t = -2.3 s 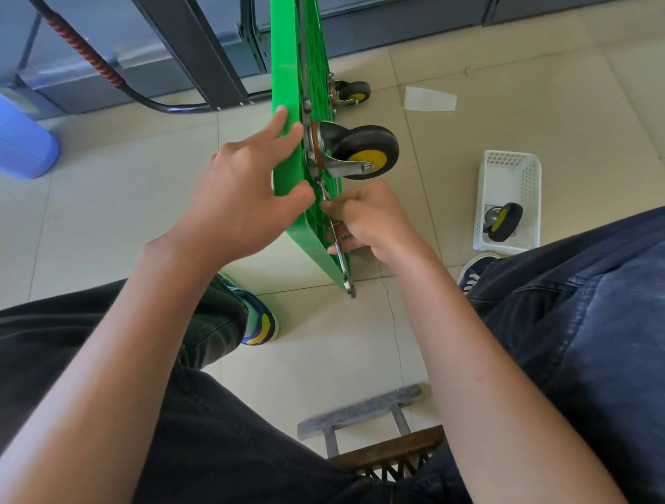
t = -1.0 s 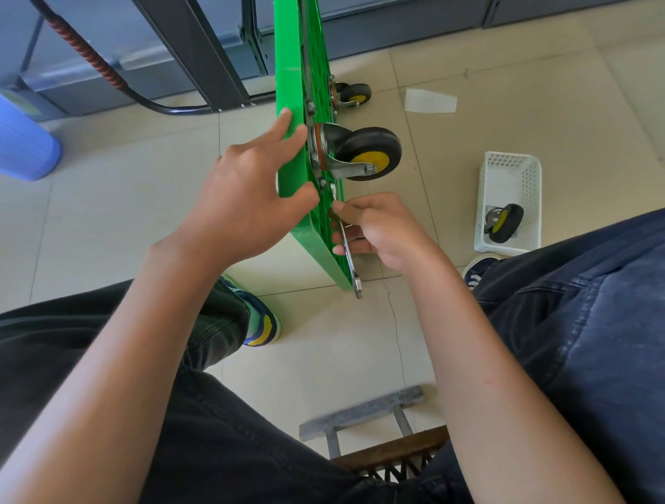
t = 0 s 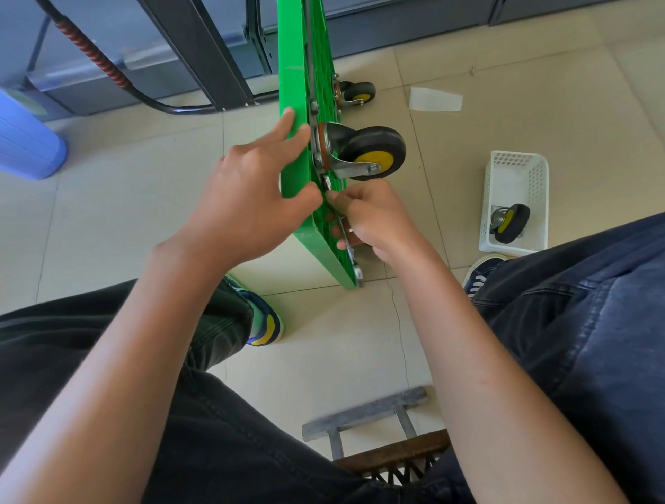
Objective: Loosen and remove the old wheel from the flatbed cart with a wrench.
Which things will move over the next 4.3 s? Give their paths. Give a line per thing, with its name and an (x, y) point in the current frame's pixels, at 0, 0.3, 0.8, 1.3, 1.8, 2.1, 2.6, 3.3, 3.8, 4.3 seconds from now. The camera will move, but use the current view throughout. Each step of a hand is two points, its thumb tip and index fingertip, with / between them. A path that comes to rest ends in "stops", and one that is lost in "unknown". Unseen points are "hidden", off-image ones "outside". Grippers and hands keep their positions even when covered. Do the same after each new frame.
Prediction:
silver metal wrench: (343, 231) (360, 211) (361, 215) (349, 242) (341, 234) (340, 236) (361, 201) (347, 241) (343, 238) (362, 209)
right hand: (332, 195)/(330, 215) (340, 206)/(331, 204) (350, 206)/(338, 201) (338, 208)/(333, 220) (332, 199)/(328, 212) (330, 203)/(326, 211) (346, 201)/(335, 193) (335, 207)/(331, 220) (330, 206)/(329, 219) (339, 202)/(331, 200)

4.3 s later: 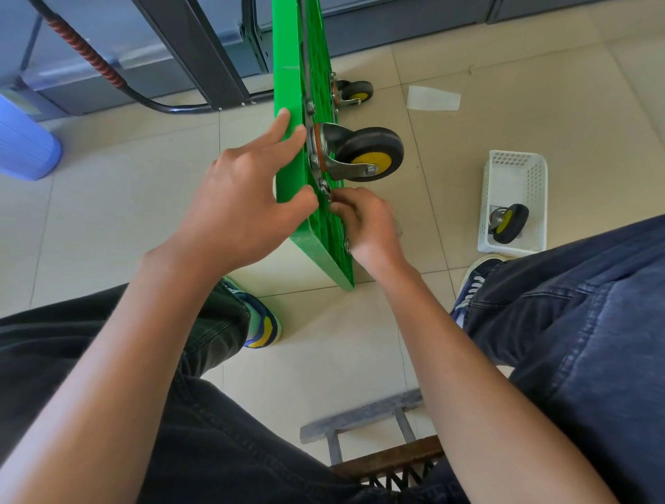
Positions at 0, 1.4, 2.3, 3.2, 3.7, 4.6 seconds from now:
silver metal wrench: (359, 211) (339, 236) (347, 250) (334, 238) (357, 200) (346, 243)
right hand: (335, 204)/(328, 202) (326, 203)/(324, 212) (335, 215)/(332, 227) (322, 200)/(322, 215) (335, 202)/(328, 195) (333, 205)/(331, 218)

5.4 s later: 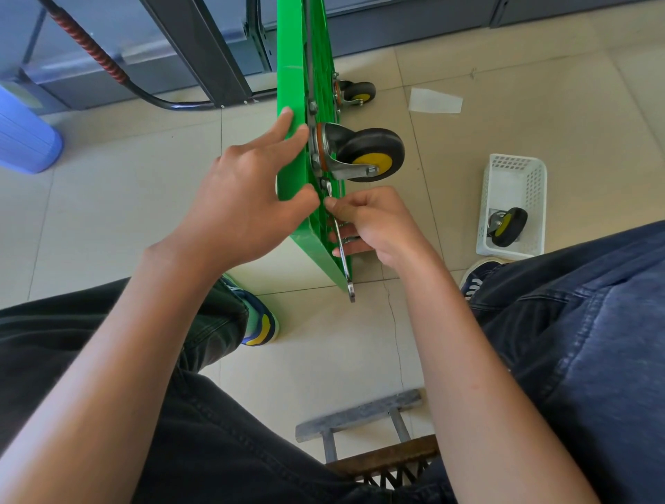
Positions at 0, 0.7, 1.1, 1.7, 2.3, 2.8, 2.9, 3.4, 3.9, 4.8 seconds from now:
silver metal wrench: (340, 241) (338, 237) (337, 237) (358, 212) (340, 244) (337, 238) (339, 235) (358, 217) (343, 242) (345, 225)
right hand: (326, 204)/(326, 217) (328, 206)/(326, 210) (325, 206)/(321, 206) (330, 207)/(326, 194) (330, 209)/(326, 218) (325, 201)/(323, 213) (326, 201)/(325, 210) (335, 211)/(333, 206) (332, 207)/(329, 218) (331, 205)/(327, 200)

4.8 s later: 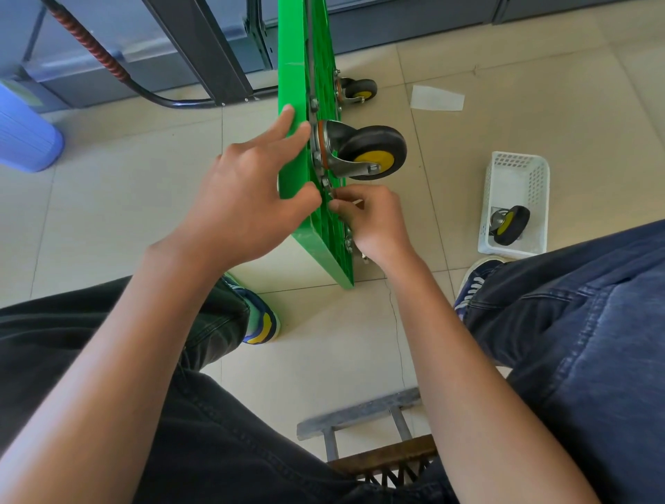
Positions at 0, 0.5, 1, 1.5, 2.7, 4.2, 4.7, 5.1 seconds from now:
silver metal wrench: (347, 223) (354, 238) (341, 239) (343, 230) (346, 241) (350, 230) (357, 233) (346, 235)
right hand: (333, 203)/(329, 198) (339, 209)/(338, 212) (328, 202)/(328, 215) (328, 202)/(327, 203) (330, 202)/(330, 216) (339, 207)/(333, 207) (339, 197)/(337, 211) (329, 200)/(329, 214)

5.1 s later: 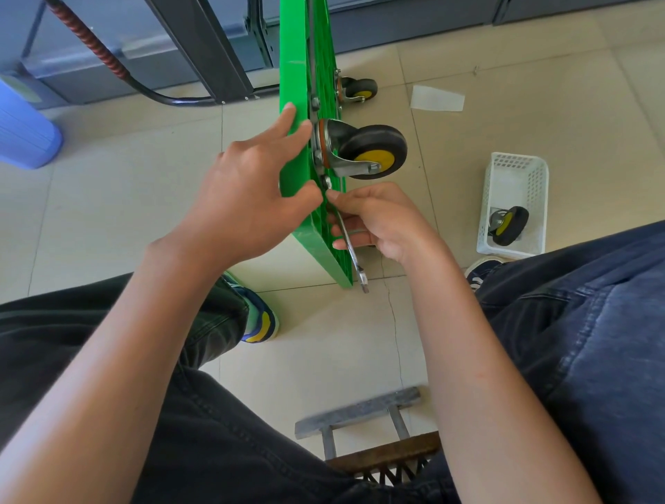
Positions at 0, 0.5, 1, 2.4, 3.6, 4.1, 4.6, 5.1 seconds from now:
silver metal wrench: (345, 234) (359, 201) (364, 214) (407, 167) (353, 88) (333, 112) (326, 114) (318, 110)
left hand: (314, 180)/(312, 120) (314, 180)/(312, 117) (319, 181)/(314, 117) (293, 215)/(289, 133) (301, 135)/(292, 99) (299, 122)/(295, 102) (299, 126)/(298, 94) (296, 125)/(297, 87)
right hand: (329, 199)/(329, 213) (339, 197)/(331, 191) (349, 206)/(343, 216) (385, 157)/(360, 166) (351, 69)/(348, 86) (327, 87)/(330, 105) (320, 98)/(317, 110) (314, 109)/(308, 111)

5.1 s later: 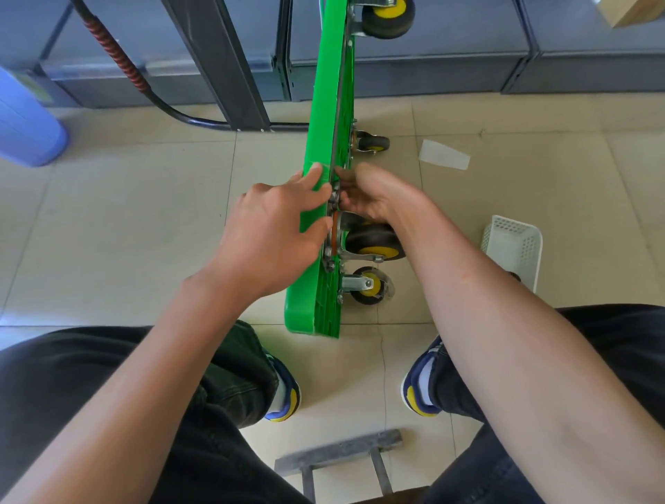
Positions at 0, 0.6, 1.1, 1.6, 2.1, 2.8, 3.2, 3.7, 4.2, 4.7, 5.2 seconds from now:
silver metal wrench: (341, 177) (346, 156) (353, 153) (343, 152) (350, 145) (373, 161) (386, 161) (352, 175) (346, 176) (344, 177) (342, 183)
left hand: (329, 216)/(333, 179) (323, 214)/(334, 179) (323, 213)/(333, 177) (321, 214)/(334, 180) (323, 213)/(331, 177) (329, 215)/(327, 169) (330, 231)/(323, 180) (331, 229)/(325, 185) stops
right hand: (338, 176)/(331, 176) (348, 147)/(338, 156) (354, 139)/(342, 158) (340, 137)/(329, 161) (348, 135)/(339, 158) (361, 168)/(355, 171) (387, 153)/(380, 156) (352, 165)/(350, 172) (344, 164)/(344, 170) (340, 168)/(340, 173) (340, 178)/(335, 179)

